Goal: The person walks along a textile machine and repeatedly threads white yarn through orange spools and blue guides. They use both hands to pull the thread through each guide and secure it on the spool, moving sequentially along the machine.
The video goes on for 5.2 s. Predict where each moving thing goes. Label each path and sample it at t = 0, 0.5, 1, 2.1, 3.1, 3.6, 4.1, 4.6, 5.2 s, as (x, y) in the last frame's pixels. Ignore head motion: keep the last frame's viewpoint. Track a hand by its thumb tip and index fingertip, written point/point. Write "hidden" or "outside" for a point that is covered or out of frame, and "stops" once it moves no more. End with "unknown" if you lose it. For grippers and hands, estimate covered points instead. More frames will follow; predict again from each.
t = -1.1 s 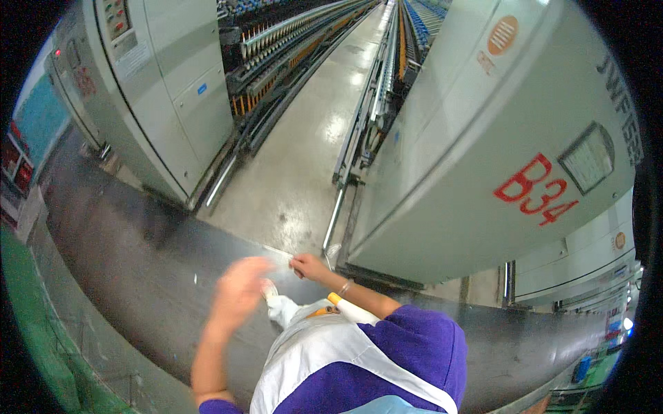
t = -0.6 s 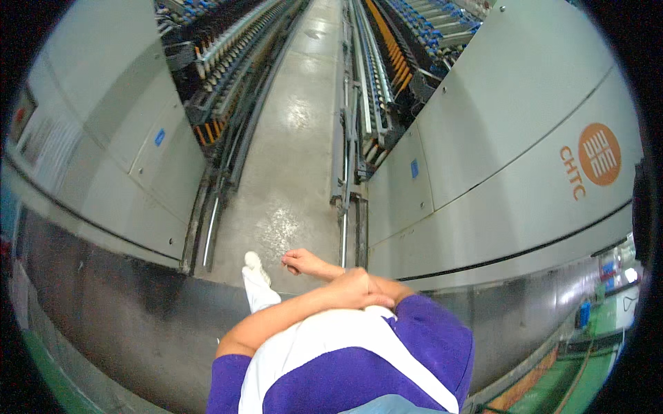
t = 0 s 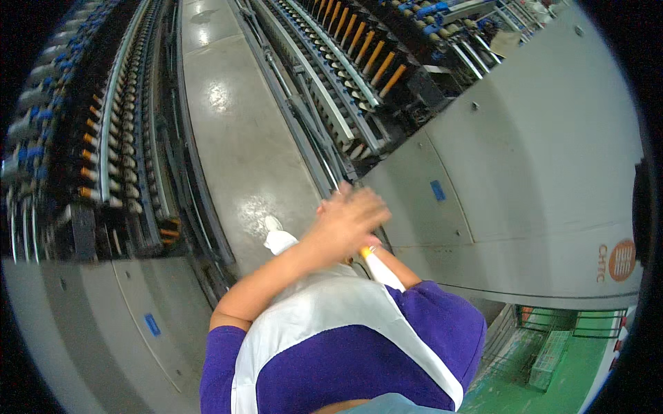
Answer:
white yarn bobbin with yellow tip: (381, 271) (277, 113) (234, 44) outside outside outside outside outside outside
left hand: (367, 238)/(379, 217) (157, 142)/(156, 140) (185, 9)/(186, 8) (183, 1)/(182, 3) outside outside outside outside outside
right hand: (323, 202)/(317, 212) (249, 61)/(243, 69) (224, 26)/(219, 33) outside outside outside outside outside outside

